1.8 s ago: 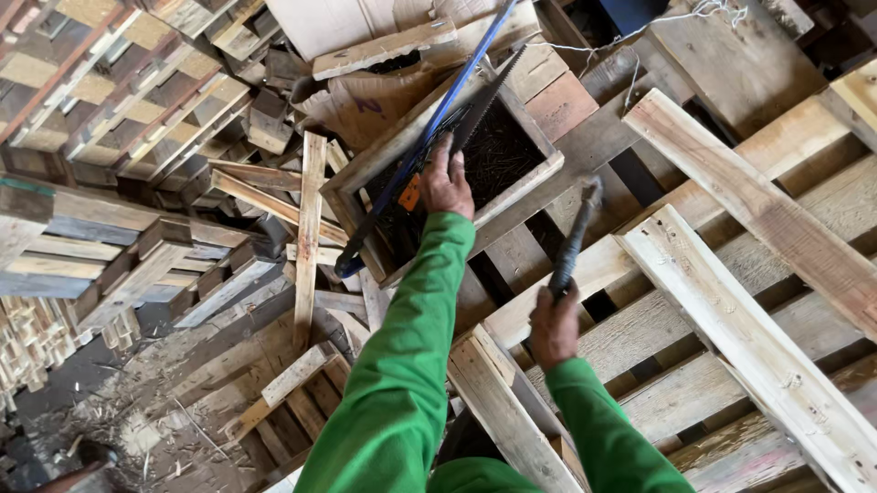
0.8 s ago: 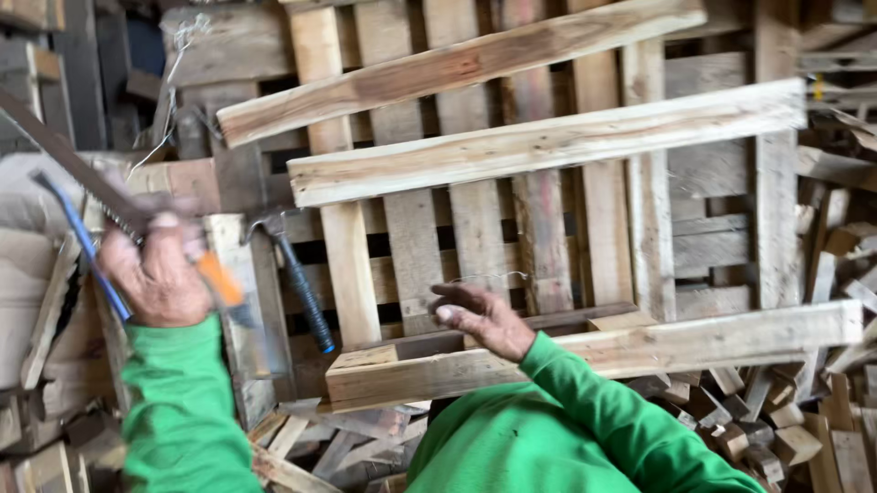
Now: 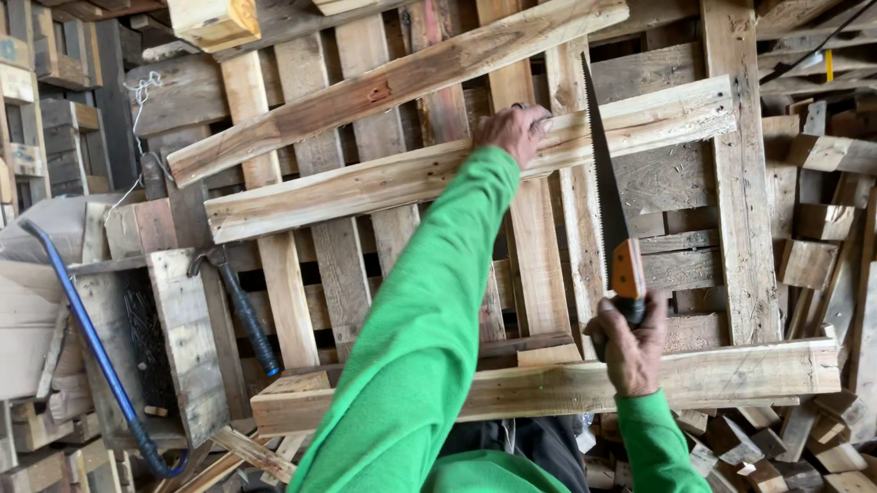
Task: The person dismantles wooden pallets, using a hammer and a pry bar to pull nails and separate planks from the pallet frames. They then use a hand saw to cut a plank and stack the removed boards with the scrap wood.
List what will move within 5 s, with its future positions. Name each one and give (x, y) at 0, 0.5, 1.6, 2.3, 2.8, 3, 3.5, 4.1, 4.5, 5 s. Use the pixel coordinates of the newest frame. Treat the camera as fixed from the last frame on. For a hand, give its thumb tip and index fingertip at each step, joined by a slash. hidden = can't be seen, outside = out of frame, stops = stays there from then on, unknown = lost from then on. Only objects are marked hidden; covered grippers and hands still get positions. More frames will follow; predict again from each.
hand saw with orange handle: (614, 219) (605, 226) (582, 240) (552, 151) (545, 170) (560, 264) (560, 271) (560, 165) (615, 303) (580, 276)
left hand: (551, 119)/(548, 113) (541, 130)/(533, 132) (549, 136)/(541, 137) (531, 131)/(525, 130) (524, 125)/(518, 121) (524, 128)/(514, 127) (526, 129)/(515, 129) (534, 125)/(521, 133) (533, 120)/(524, 133) (527, 109)/(519, 120)
right hand: (606, 303)/(623, 296) (618, 315)/(616, 298) (602, 311)/(600, 312) (564, 219)/(569, 220) (552, 237)/(560, 232) (562, 310)/(573, 292) (559, 320)/(568, 311) (569, 249)/(579, 246) (635, 420)/(642, 415) (589, 355)/(603, 335)

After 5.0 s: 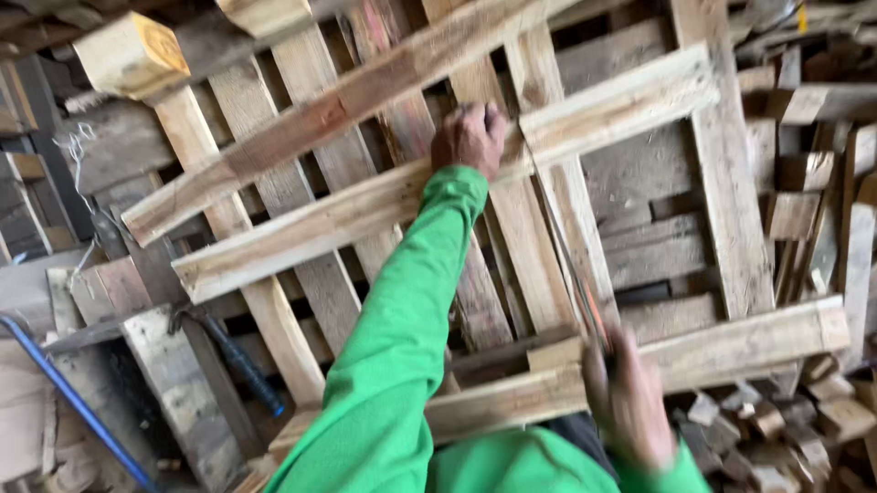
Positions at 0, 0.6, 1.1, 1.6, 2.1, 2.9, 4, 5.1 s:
hand saw with orange handle: (571, 267) (552, 194) (560, 203) (558, 230) (554, 229) (714, 295) (621, 304) (676, 310)
left hand: (495, 102)/(488, 113) (504, 111)/(495, 123) (504, 101)/(494, 118) (493, 101)/(483, 110) (484, 105)/(478, 116) (551, 108)/(545, 76) outside (540, 357)/(511, 315)
right hand: (590, 346)/(601, 323) (573, 270)/(585, 254) (584, 284)/(592, 273) (580, 309)/(592, 294) (563, 289)/(569, 276) (671, 368)/(705, 357) (597, 326)/(632, 308) (664, 306)/(678, 302)

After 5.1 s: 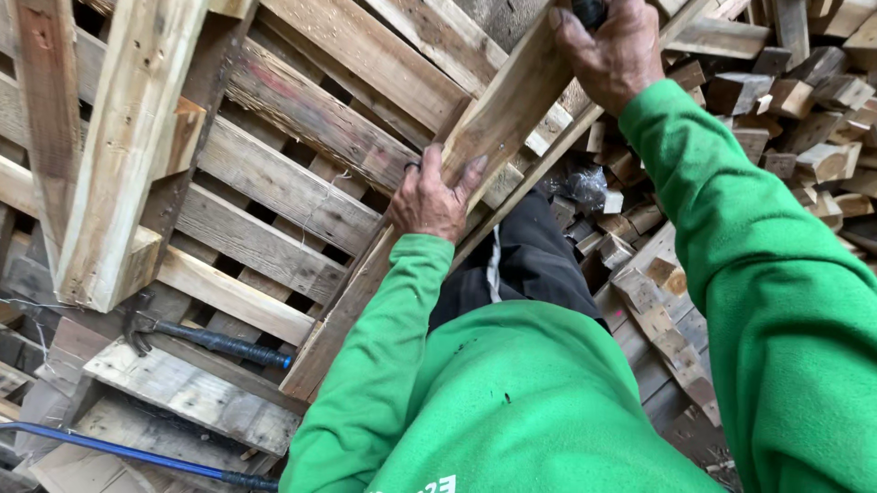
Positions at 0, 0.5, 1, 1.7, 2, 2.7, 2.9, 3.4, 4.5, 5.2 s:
hand saw with orange handle: (586, 8) hidden hidden (530, 80) (550, 72) (530, 97) (540, 108) (564, 134) (539, 135) (519, 113)
left hand: (482, 164)/(437, 145) (498, 163)/(450, 144) (500, 166)/(457, 150) (474, 110)/(463, 120) (467, 130)/(453, 137) (469, 83)/(468, 79) (466, 88)/(466, 88) (499, 124)/(483, 128) (481, 99)/(468, 103) (469, 93)/(455, 88)

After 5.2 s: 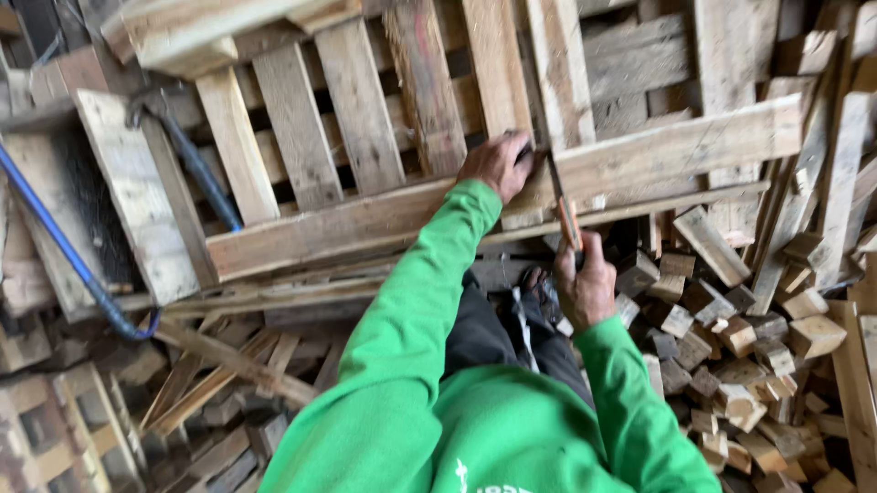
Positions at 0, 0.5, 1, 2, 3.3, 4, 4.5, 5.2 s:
hand saw with orange handle: (559, 192) (554, 185) (556, 202) (557, 211) (572, 314) (533, 241) (548, 236) (580, 314)
left hand: (536, 152)/(528, 141) (533, 156)/(522, 148) (530, 158)/(518, 157) (528, 156)/(515, 164) (514, 147)/(504, 153) (496, 144)/(483, 152) (512, 153)/(501, 158) (525, 154)/(516, 158)
right hand: (569, 250)/(574, 242) (559, 239)/(568, 235) (557, 252)/(570, 249) (556, 258)/(570, 253) (573, 373)/(584, 353) (532, 284)/(543, 268) (548, 286)/(561, 277) (578, 379)/(595, 364)

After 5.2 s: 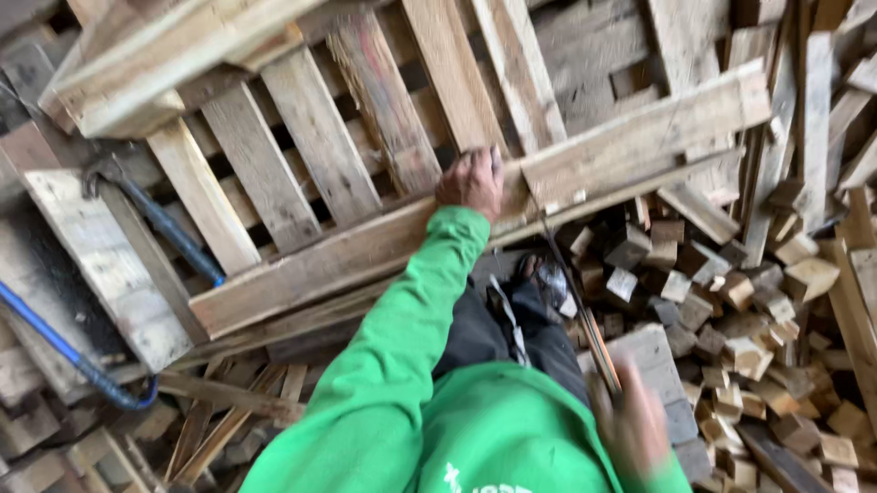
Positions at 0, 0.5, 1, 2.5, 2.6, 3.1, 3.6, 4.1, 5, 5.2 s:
hand saw with orange handle: (578, 301) (577, 311) (572, 304) (595, 325) (631, 339) (592, 417) (614, 267) (755, 234) (257, 214) (179, 211)
partly dismantled wooden pallet: (318, 137) (318, 137) (318, 137) (318, 137) (318, 137) (318, 137) (317, 114) (302, 108) (266, 197) (266, 197)
left hand: (498, 151)/(490, 155) (490, 147)/(480, 155) (481, 144)/(472, 150) (479, 148)/(472, 150) (471, 144)/(463, 143) (417, 126)/(403, 142) (455, 149)/(447, 157) (501, 105)/(496, 115) (248, 214)/(234, 215) (195, 214)/(152, 240)
right hand: (587, 366)/(601, 349) (581, 362)/(590, 344) (574, 359)/(583, 343) (617, 403)/(622, 387) (631, 420)/(637, 411) (549, 433)/(550, 438) (570, 363)/(594, 315) (715, 237)/(739, 187) unknown

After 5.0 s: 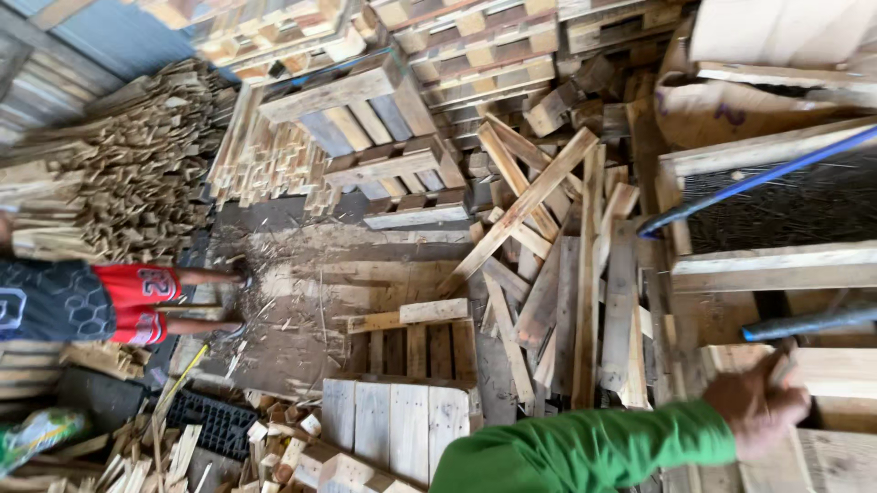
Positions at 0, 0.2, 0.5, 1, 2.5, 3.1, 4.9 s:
hand saw with orange handle: (832, 448) (850, 350) (872, 225) (849, 217) stops
partly dismantled wooden pallet: (815, 411) (815, 411) outside outside outside outside outside
left hand: (806, 395)/(786, 347) (806, 315)/(779, 252) (797, 280)/(801, 212) (665, 322)/(646, 283) (640, 348)/(624, 353) outside (671, 466)/outside

